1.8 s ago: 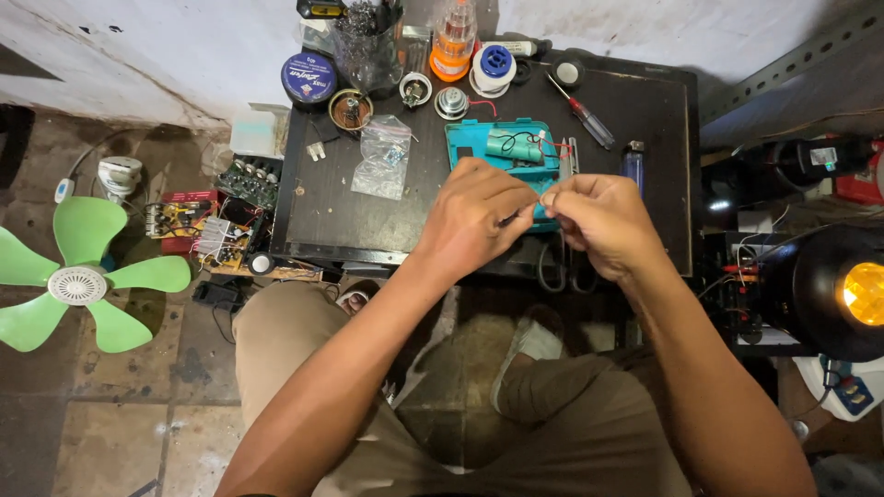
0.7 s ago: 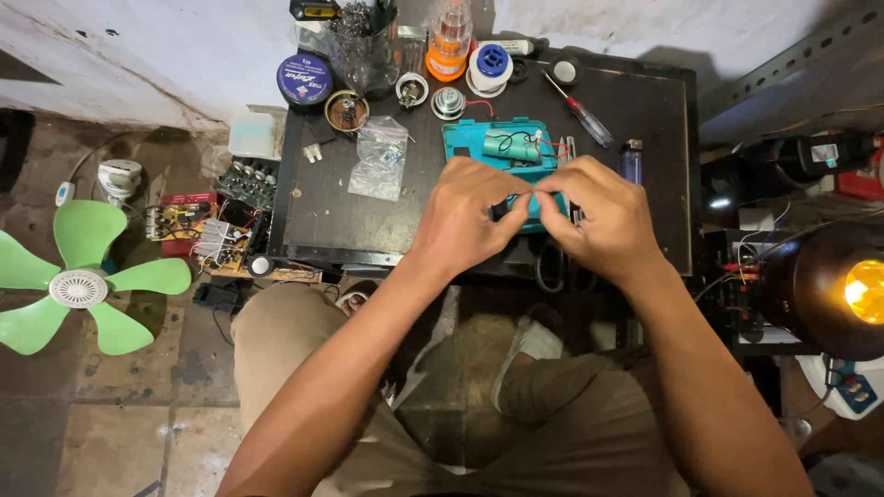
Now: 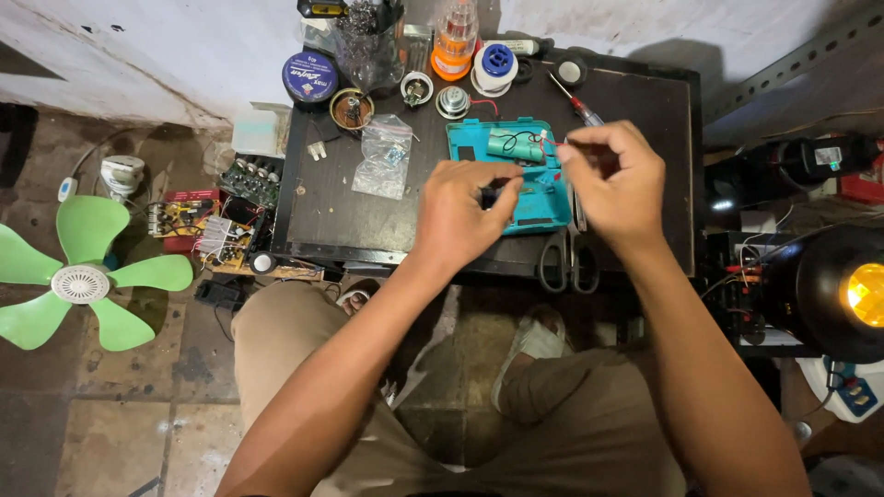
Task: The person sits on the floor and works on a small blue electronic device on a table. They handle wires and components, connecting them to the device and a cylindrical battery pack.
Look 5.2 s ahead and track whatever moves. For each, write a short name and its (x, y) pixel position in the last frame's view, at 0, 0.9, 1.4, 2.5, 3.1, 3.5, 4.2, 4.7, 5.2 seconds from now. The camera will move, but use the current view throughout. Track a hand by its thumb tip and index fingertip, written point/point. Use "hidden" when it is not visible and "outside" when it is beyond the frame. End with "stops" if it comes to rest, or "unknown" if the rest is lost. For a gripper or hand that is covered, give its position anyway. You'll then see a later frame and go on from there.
left hand: (518, 182)/(520, 178) (500, 164)/(511, 158) (502, 171)/(505, 170) (504, 170)/(508, 176) (505, 170)/(508, 176) (506, 168)/(509, 169) (510, 172)/(514, 160) stops
right hand: (564, 150)/(571, 137) (529, 144)/(525, 139) (531, 161)/(523, 161) stops

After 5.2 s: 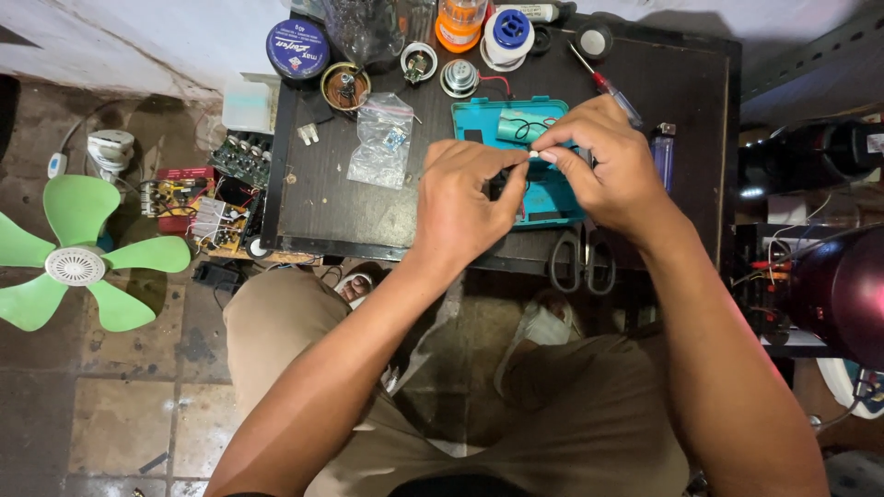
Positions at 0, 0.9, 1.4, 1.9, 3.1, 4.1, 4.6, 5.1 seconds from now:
left hand: (523, 164)/(526, 157) (528, 160)/(530, 151) (537, 173)/(532, 171) (535, 178)/(531, 176) (532, 175)/(528, 164) (528, 175)/(527, 171) (529, 172)/(526, 166) (535, 174)/(536, 164)
right hand: (542, 148)/(538, 147) (537, 156)/(539, 150) (560, 145)/(552, 139) (570, 105)/(553, 102) (571, 138)/(562, 130) (542, 135)/(534, 130) (563, 177)/(565, 170) (542, 168)/(539, 161)

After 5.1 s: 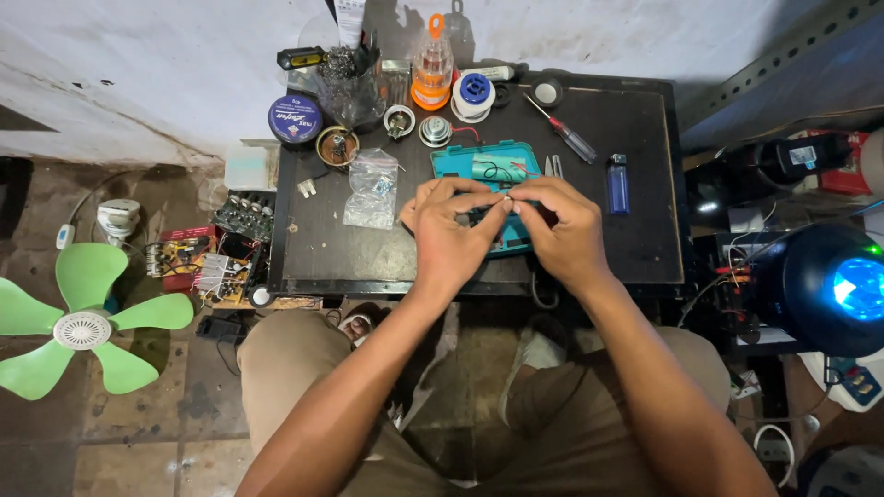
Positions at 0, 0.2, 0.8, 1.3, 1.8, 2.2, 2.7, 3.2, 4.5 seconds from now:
left hand: (506, 206)/(505, 197) (506, 209)/(505, 199) (490, 195)/(495, 185) (497, 193)/(499, 189) (491, 189)/(499, 190) (491, 189)/(500, 190) (492, 187)/(498, 195) (495, 193)/(501, 197) (490, 186)/(500, 188)
right hand: (512, 201)/(509, 195) (518, 198)/(512, 193) (515, 195)/(508, 194) (524, 185)/(513, 192) (531, 186)/(514, 195) (531, 190)/(515, 196) (527, 187)/(517, 193) (525, 188)/(515, 192) (520, 191)/(511, 191)

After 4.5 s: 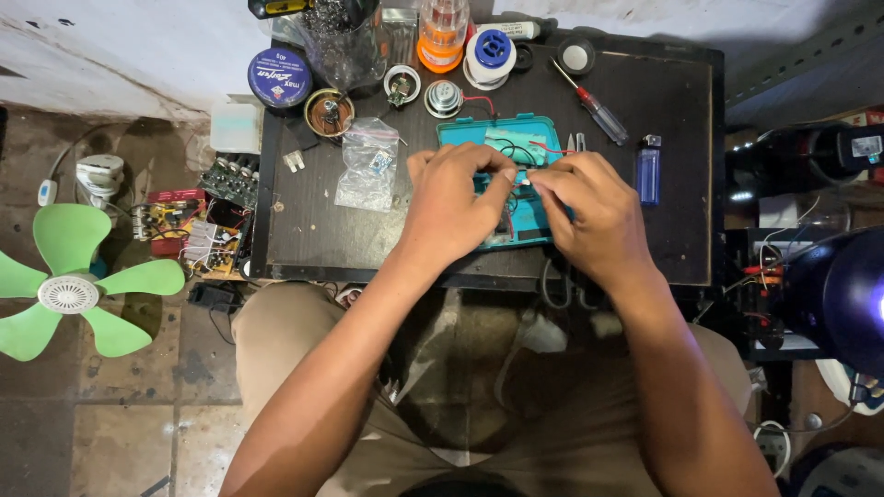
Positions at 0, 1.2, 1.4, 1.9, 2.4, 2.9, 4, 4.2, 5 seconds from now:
left hand: (504, 172)/(515, 175) (512, 191)/(522, 183) (518, 191)/(525, 181) (524, 197)/(518, 183) (519, 192)/(517, 180) (508, 197)/(522, 180) (506, 175)/(507, 178) stops

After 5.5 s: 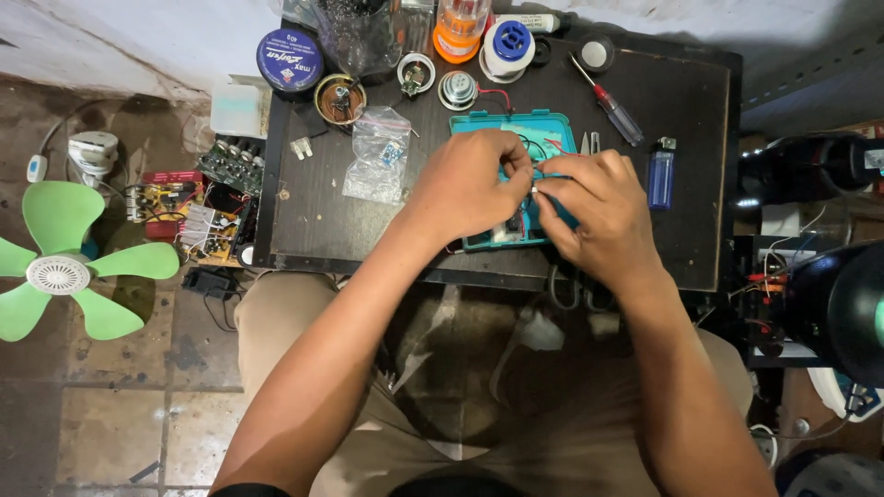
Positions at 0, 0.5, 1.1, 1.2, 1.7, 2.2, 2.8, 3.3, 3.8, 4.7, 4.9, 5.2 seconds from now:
left hand: (527, 159)/(523, 177) (518, 158)/(523, 172) (521, 169)/(529, 167) (524, 174)/(528, 171) (520, 172)/(530, 170) (512, 174)/(521, 169) (515, 173)/(521, 170) (515, 174)/(522, 173) (522, 177)/(523, 178) stops
right hand: (536, 191)/(536, 188) (536, 190)/(532, 189) (537, 191)/(536, 189) (537, 191)/(536, 188) (539, 182)/(537, 181) (536, 188)/(531, 185) (537, 174)/(533, 173) (535, 171)/(536, 174) (537, 168)/(540, 176) (553, 174)/(552, 172) (547, 183)/(550, 178) (547, 179)/(553, 176)

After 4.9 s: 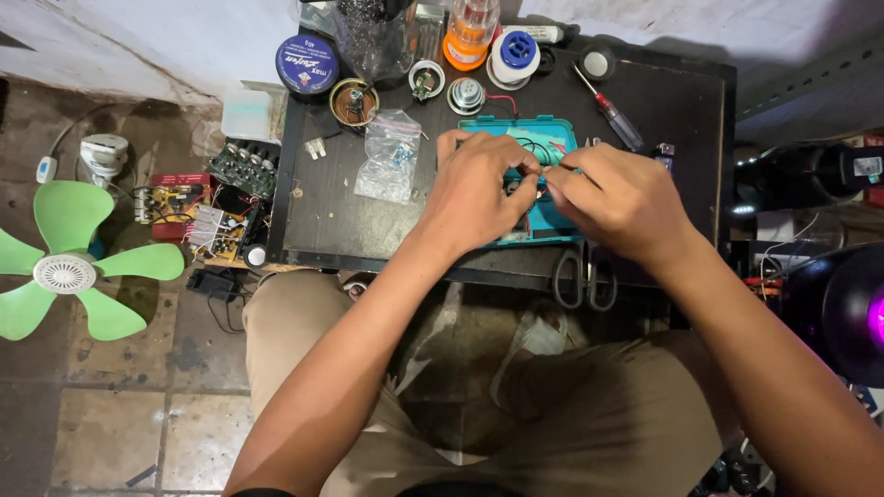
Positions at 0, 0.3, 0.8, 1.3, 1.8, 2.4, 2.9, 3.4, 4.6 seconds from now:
left hand: (532, 174)/(530, 179) (531, 174)/(530, 179) (531, 172)/(529, 177) (533, 177)/(531, 180) (530, 170)/(530, 178) (529, 174)/(532, 178) (526, 176)/(529, 174) (521, 198)/(525, 186) (529, 198)/(525, 194)
right hand: (554, 182)/(556, 178) (554, 178)/(559, 177) (545, 174)/(549, 179) (549, 177)/(551, 184) (551, 179)/(555, 173) (552, 175)/(552, 176) (542, 200)/(538, 190) (543, 195)/(540, 190) (537, 195)/(535, 193)

